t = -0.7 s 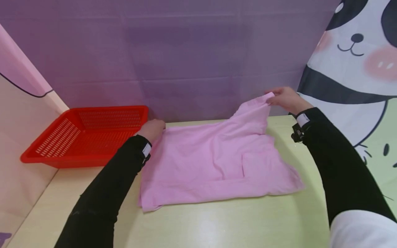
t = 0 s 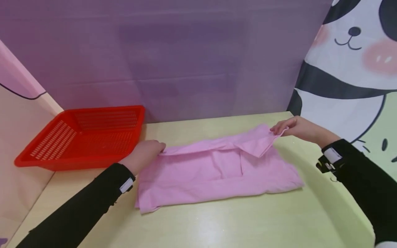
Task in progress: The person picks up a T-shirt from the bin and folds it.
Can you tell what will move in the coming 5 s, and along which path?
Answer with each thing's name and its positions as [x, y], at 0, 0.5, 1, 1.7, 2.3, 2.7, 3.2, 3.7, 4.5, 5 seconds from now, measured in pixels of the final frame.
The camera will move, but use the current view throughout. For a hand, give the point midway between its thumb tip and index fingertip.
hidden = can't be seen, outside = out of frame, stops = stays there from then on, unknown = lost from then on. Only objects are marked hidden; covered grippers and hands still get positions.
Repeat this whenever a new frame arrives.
pink T-shirt: [217, 169] [218, 172] [217, 173] [216, 173] [215, 175] [214, 175] [214, 174] [214, 174] [211, 169] [205, 158]
left hand: [164, 156] [160, 166] [157, 176] [155, 175] [151, 174] [151, 179] [148, 183] [155, 181] [169, 188] [191, 179]
right hand: [279, 135] [284, 157] [278, 171] [276, 167] [288, 170] [284, 184] [284, 186] [259, 164] [224, 161] [203, 150]

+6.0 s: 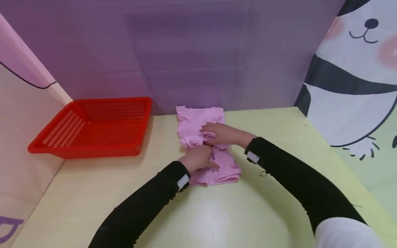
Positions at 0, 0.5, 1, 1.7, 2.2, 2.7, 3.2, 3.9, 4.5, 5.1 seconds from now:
pink T-shirt: [206, 145] [205, 147] [205, 149] [205, 154] [207, 159] [210, 167] [207, 150] stops
left hand: [216, 161] [185, 173] [185, 186] [188, 202] [181, 211] [183, 215] [183, 138] [185, 137] [182, 146] [184, 160]
right hand: [204, 137] [238, 174] [238, 181] [236, 184] [247, 185] [253, 191] [230, 129] [224, 131] [235, 141] [238, 162]

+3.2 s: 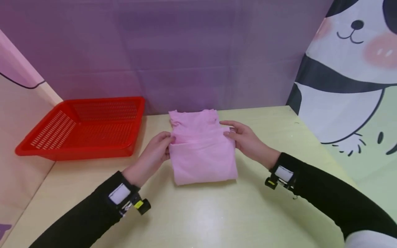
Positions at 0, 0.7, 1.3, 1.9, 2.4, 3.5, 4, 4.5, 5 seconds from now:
left hand: [176, 138] [178, 137] [176, 145] [178, 160] [175, 164] [184, 173] [184, 149] [182, 137] [181, 145]
right hand: [223, 128] [217, 130] [229, 140] [231, 161] [229, 167] [234, 153] [233, 130] [224, 136] [225, 142]

